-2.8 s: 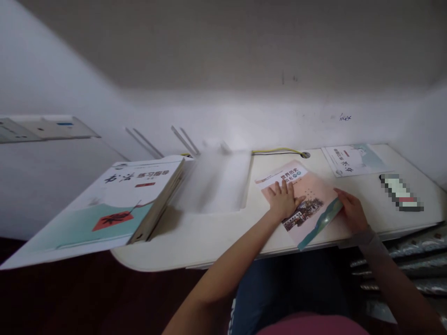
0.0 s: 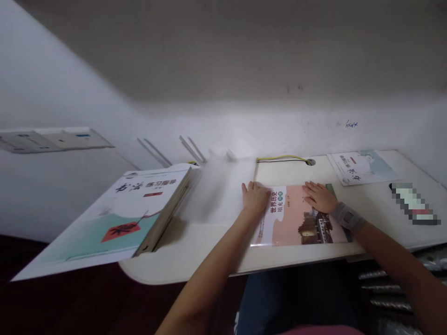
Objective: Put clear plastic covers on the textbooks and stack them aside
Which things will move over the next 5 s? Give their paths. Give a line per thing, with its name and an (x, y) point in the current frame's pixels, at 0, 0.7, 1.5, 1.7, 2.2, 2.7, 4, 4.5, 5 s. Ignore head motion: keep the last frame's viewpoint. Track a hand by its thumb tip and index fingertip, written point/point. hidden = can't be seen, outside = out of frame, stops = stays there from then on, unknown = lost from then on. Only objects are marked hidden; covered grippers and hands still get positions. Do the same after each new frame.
pink history workbook in clear cover: (300, 215) (301, 212) (300, 212) (300, 215) (304, 214) (301, 215) (322, 169) (359, 165) (365, 166)
left hand: (268, 191)/(266, 194) (270, 186)/(270, 180) (267, 183)/(263, 192) (267, 188)/(263, 190) (302, 197)/(298, 186) (285, 188)/(279, 187) (290, 172)/(289, 171) (337, 155)/(337, 156) (338, 157)/(334, 158)
right hand: (306, 198)/(302, 188) (308, 194)/(307, 182) (331, 175)/(335, 185) (328, 181)/(332, 186) (318, 185)/(316, 181) (320, 196)/(319, 184) (323, 191)/(318, 184) (323, 192)/(321, 191) (325, 193)/(319, 189)

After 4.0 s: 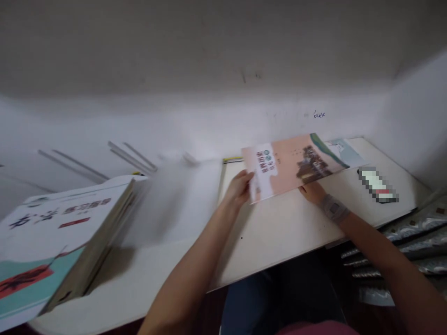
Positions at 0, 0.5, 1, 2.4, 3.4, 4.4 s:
pink history workbook in clear cover: (293, 165) (331, 156) (336, 157) (306, 181) stops
white and teal calligraphy book: (45, 244) (45, 244) (45, 244) (45, 244) (45, 244) (17, 262)
clear plastic book cover: hidden hidden hidden (246, 168) (253, 227) (253, 233)
left hand: (258, 172)/(258, 171) (309, 148)/(310, 149) (310, 150)/(307, 151) (220, 200)/(231, 190) (187, 251)/(193, 240) (63, 277)/(73, 264)
right hand: (298, 187)/(293, 180) (298, 187)/(296, 186) (300, 188)/(295, 185) (263, 216)/(275, 190) (307, 241)/(301, 222) (302, 227)/(300, 206)

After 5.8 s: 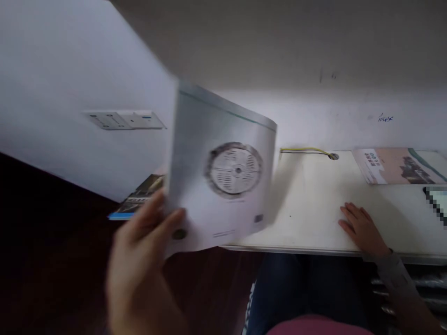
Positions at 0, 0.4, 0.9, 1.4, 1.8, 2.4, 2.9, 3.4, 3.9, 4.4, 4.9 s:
white and teal calligraphy book: (225, 172) (288, 192) (284, 196) (278, 196) (279, 198) (284, 195) (298, 196) (300, 196) (304, 196) (305, 198) (301, 201)
left hand: (171, 224)/(154, 203) (266, 204)/(264, 191) (262, 206)/(262, 194) (251, 207)/(251, 195) (254, 209)/(249, 203) (303, 221)/(302, 193) (343, 232)/(339, 212) (347, 234)/(341, 212) (356, 241)/(347, 215) (355, 244)/(344, 219) (332, 182)/(333, 177)
right hand: (341, 223)/(340, 209) (342, 222)/(340, 210) (342, 222)/(340, 209) (342, 222)/(340, 209) (342, 223)/(340, 210) (342, 221)/(340, 209) (348, 225)/(344, 213) (352, 228)/(348, 211) (352, 227)/(350, 209) (350, 228)/(345, 213) (349, 228)/(344, 216)

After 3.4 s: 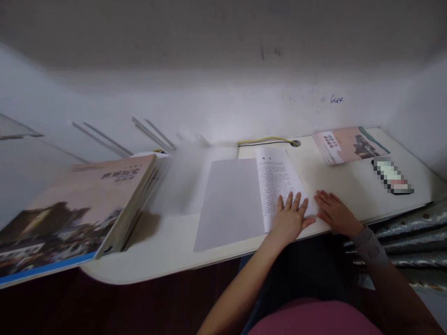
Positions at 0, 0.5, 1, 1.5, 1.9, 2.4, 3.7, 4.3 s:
left hand: (314, 221)/(307, 200) (322, 226)/(313, 202) (321, 228)/(311, 206) (296, 171)/(297, 166) (295, 174)/(296, 163) (303, 217)/(300, 199) (301, 171)/(300, 158) (298, 174)/(299, 159)
right hand: (318, 213)/(313, 198) (318, 213)/(315, 195) (317, 214)/(311, 200) (316, 214)/(311, 203) (315, 215)/(308, 202) (322, 201)/(323, 186) (318, 206)/(312, 194) (318, 206)/(312, 195)

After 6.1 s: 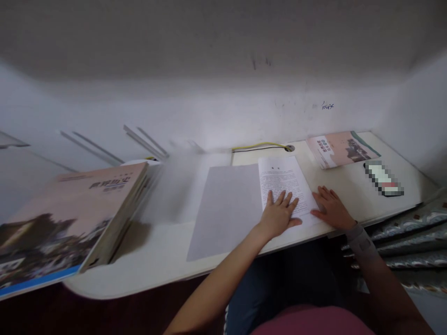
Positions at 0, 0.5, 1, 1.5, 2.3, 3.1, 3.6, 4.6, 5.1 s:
white and teal calligraphy book: (261, 200) (262, 198) (261, 198) (263, 197) (263, 196) (266, 196) (268, 195) (273, 196) (273, 197)
left hand: (303, 222)/(299, 200) (304, 220)/(302, 199) (289, 220)/(282, 199) (294, 221)/(286, 201) (301, 217)/(296, 198) (306, 216)/(304, 198) (303, 216)/(301, 195) (223, 229)/(228, 210) (210, 235)/(205, 212)
right hand: (312, 211)/(313, 195) (312, 211)/(313, 194) (315, 208)/(316, 191) (314, 211)/(316, 192) (314, 212)/(314, 193) (315, 212)/(312, 195) (317, 210)/(315, 195) (294, 227)/(290, 210) (293, 227)/(290, 209)

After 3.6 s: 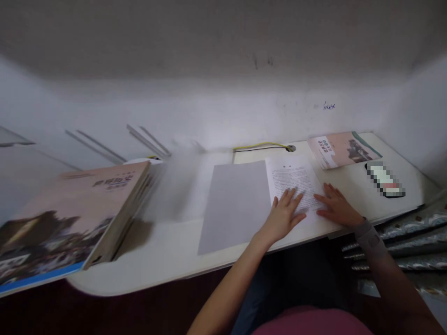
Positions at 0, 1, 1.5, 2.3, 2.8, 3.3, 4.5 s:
left hand: (303, 216)/(302, 196) (223, 229)/(228, 209) (211, 234)/(205, 211) (235, 224)/(218, 211) (210, 226)/(203, 213) stops
right hand: (318, 211)/(316, 196) (294, 228)/(291, 210) (293, 227)/(291, 209) (296, 227)/(293, 210) (295, 227)/(294, 209) (294, 229)/(294, 209) (283, 228)/(283, 207)

